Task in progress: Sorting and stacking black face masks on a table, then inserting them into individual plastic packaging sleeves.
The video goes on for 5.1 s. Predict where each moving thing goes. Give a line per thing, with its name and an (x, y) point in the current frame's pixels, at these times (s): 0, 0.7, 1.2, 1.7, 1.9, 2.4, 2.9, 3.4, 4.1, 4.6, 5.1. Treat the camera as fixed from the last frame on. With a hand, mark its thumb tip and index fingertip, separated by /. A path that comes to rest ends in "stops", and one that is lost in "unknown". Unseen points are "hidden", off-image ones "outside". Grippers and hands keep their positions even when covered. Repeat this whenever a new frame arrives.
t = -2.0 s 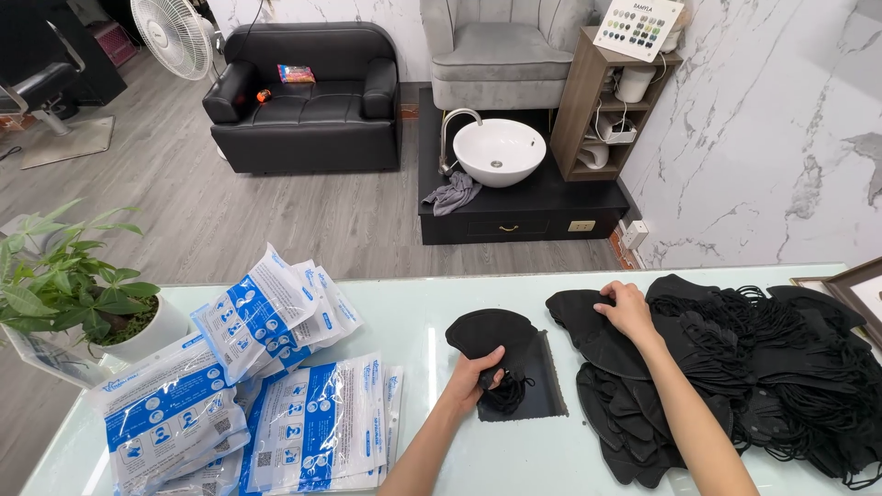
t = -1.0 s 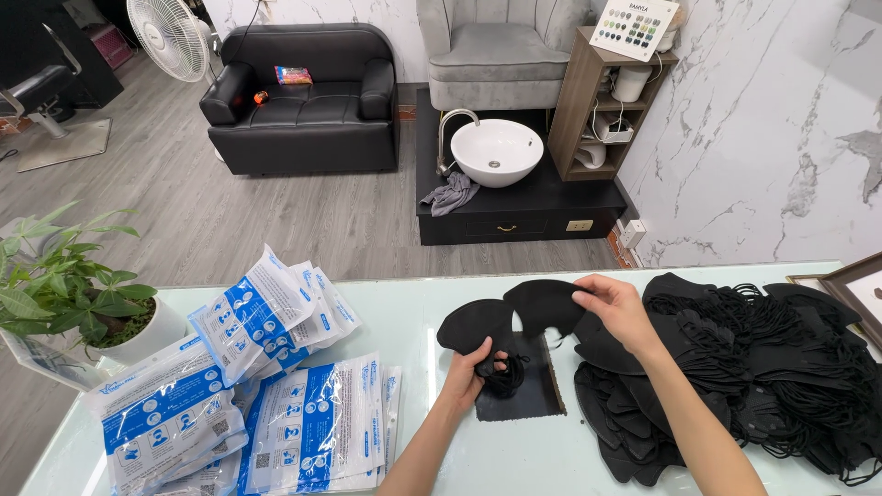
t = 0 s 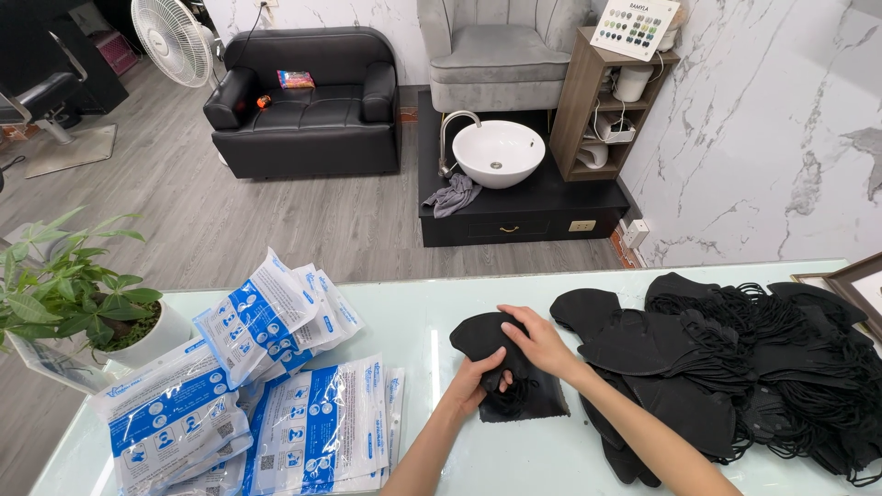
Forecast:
black face mask: (586, 310) (581, 311) (581, 312) (543, 313) (518, 342) (495, 336) hidden hidden hidden hidden hidden
black face mask: hidden hidden hidden hidden hidden (586, 310) (586, 310) (586, 310) (580, 316) (493, 342) hidden
left hand: (506, 348)/(511, 355) (505, 350)/(500, 351) (504, 350)/(500, 349) (485, 331)/(495, 335) (464, 326)/(502, 345) (496, 338)/(505, 346) (506, 354)/(503, 359) (501, 357)/(489, 340) (498, 351)/(490, 336) (448, 329)/(504, 333) (505, 351)/(499, 337)
right hand: (506, 324)/(498, 307) (590, 305)/(586, 283) (596, 298)/(595, 297) (564, 302)/(566, 301) (538, 325)/(539, 320) (505, 318)/(504, 309) (500, 330)/(496, 308) (636, 389)/(619, 352) (610, 307)/(601, 303) (514, 319)/(506, 321) (501, 313)/(497, 305)

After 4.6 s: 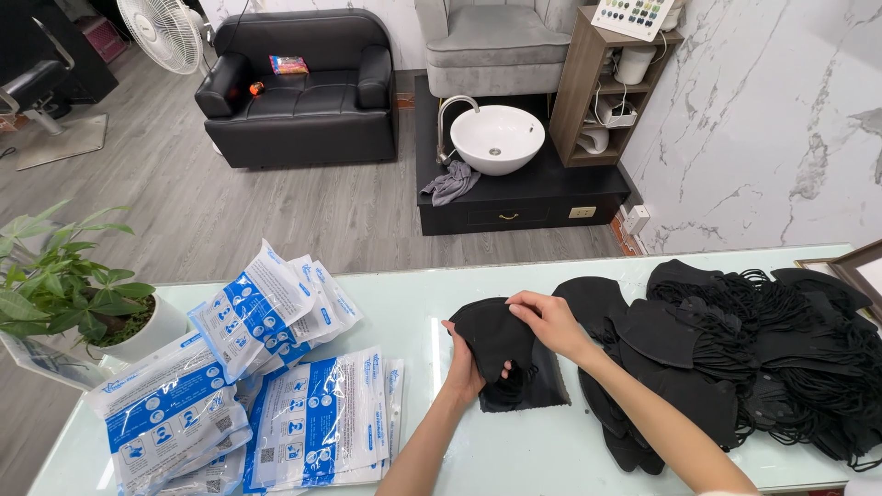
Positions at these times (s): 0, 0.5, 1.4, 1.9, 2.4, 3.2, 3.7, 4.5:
black face mask: (590, 298) (590, 298) (581, 298) (579, 299) (579, 291) (492, 334) hidden hidden
left hand: (446, 318)/(504, 322) (504, 339)/(499, 325) (504, 347)/(492, 325) (504, 347)/(493, 325) (503, 345)/(494, 324) (441, 323)/(504, 326) (506, 352)/(493, 327) (502, 349)/(490, 330)
right hand: (514, 307)/(505, 309) (500, 302)/(496, 293) (587, 297)/(578, 273) (585, 298)/(576, 273) (588, 281)/(587, 273) (505, 312)/(500, 308) (497, 309)/(493, 295) (584, 320)/(573, 305)

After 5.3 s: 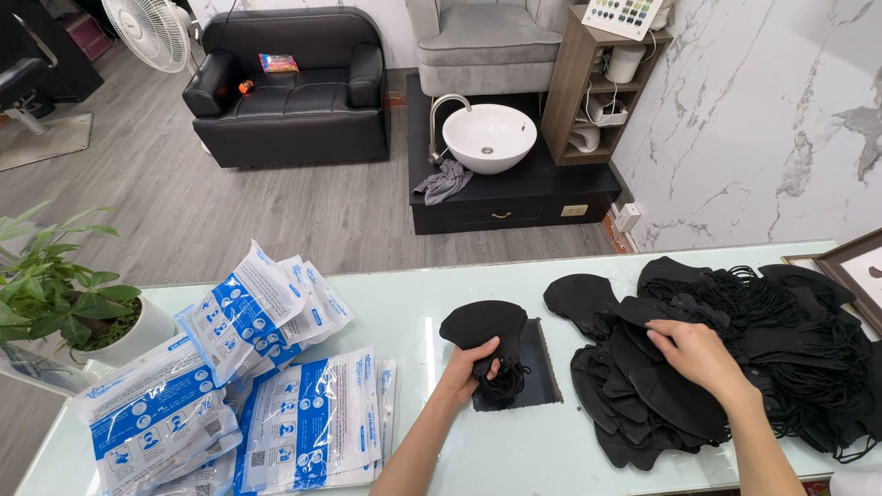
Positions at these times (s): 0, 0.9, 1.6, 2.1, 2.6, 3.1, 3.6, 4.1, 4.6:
stack of black face masks: (484, 328) (483, 323) (492, 337) (486, 334) (471, 319) (463, 317) (466, 321) stops
black face mask: (652, 317) (543, 343) (496, 335) hidden hidden hidden hidden hidden hidden
black face mask: hidden hidden (641, 328) (641, 328) (641, 328) (641, 328) (641, 328) (641, 318) (576, 321)
left hand: (500, 339)/(498, 339) (482, 328)/(488, 323) (502, 343)/(501, 329) (505, 348)/(500, 332) (478, 320)/(482, 319) (465, 315)/(477, 328) (472, 329)/(473, 317) (476, 330)/(475, 317) (463, 320)/(477, 315)
right hand: (652, 334)/(647, 324) (572, 316)/(563, 309) (510, 308)/(508, 310) (500, 314)/(494, 303) (501, 351)/(499, 345) (510, 385)/(506, 375) (625, 352)/(627, 322) (640, 334)/(640, 331) (611, 304)/(608, 306)

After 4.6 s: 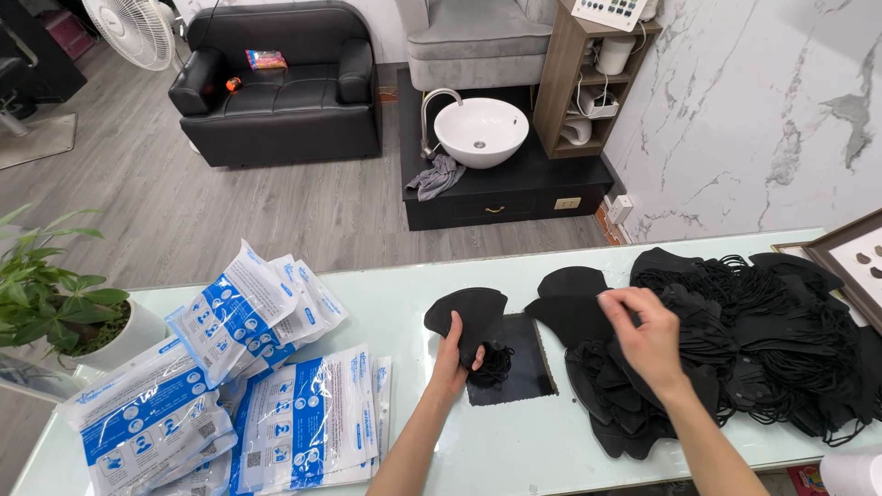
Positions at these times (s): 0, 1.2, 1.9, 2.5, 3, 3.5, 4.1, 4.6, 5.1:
stack of black face masks: (466, 316) (480, 328) (483, 329) (488, 329) (488, 327) (480, 322) (482, 331) (486, 328) (492, 329)
black face mask: hidden (637, 318) (637, 318) (632, 317) (632, 312) (546, 336) (492, 329) hidden hidden
left hand: (458, 316)/(472, 311) (492, 336)/(487, 322) (499, 345)/(492, 328) (502, 340)/(501, 343) (503, 339)/(499, 340) (482, 319)/(502, 332) (446, 316)/(502, 322) (506, 349)/(510, 346) (508, 348)/(502, 349)
right hand: (605, 297)/(602, 299) (500, 304)/(494, 291) (592, 326)/(599, 301) (600, 327)/(617, 330) (632, 314)/(627, 310) (556, 317)/(555, 311) (513, 307)/(511, 304) (504, 310)/(500, 301) (587, 324)/(588, 296)

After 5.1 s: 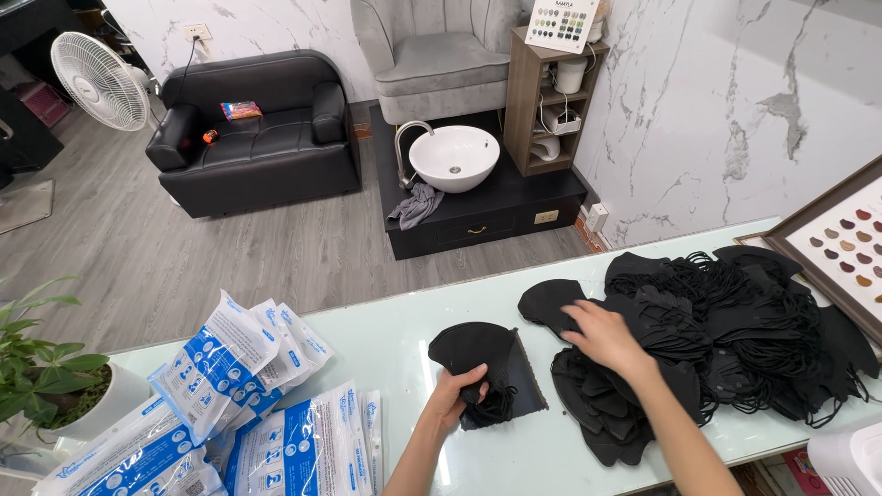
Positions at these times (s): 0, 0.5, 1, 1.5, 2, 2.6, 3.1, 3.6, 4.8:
black face mask: (619, 322) (614, 322) (612, 319) (609, 324) (609, 311) (488, 366) (474, 355) (475, 356) hidden
left hand: (489, 367)/(484, 369) (486, 365)/(481, 365) (486, 364)/(483, 361) (485, 362)/(481, 359) (487, 361)/(482, 356) (438, 344)/(479, 340) (490, 371)/(489, 366) (487, 367)/(491, 364) (483, 361)/(483, 356)
right hand: (565, 335)/(563, 307) (587, 343)/(607, 344) (589, 331)/(613, 340) (595, 321)/(598, 329) (592, 308)/(603, 305) (493, 330)/(492, 336) (466, 326)/(469, 328) (466, 322)/(467, 328) (610, 334)/(620, 336)

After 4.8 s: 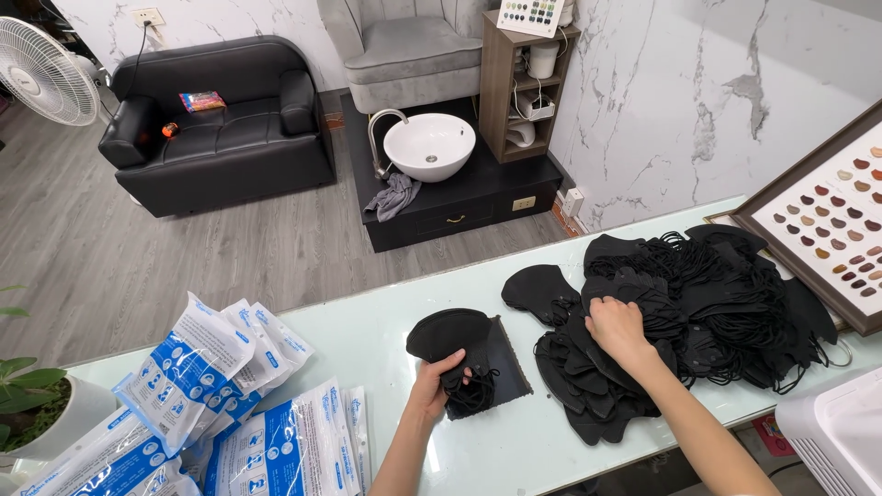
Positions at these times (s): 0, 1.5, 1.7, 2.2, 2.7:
black face mask: (611, 300) (446, 344) (446, 344) hidden hidden
left hand: (466, 351)/(465, 346) (403, 346)/(448, 334) (423, 341)/(457, 331) (458, 340)/(441, 333) (437, 341)/(407, 314)
right hand: (589, 317)/(599, 319) (476, 321)/(470, 319) (471, 319)/(468, 314) (449, 341)/(455, 324) (470, 348)/(467, 336)

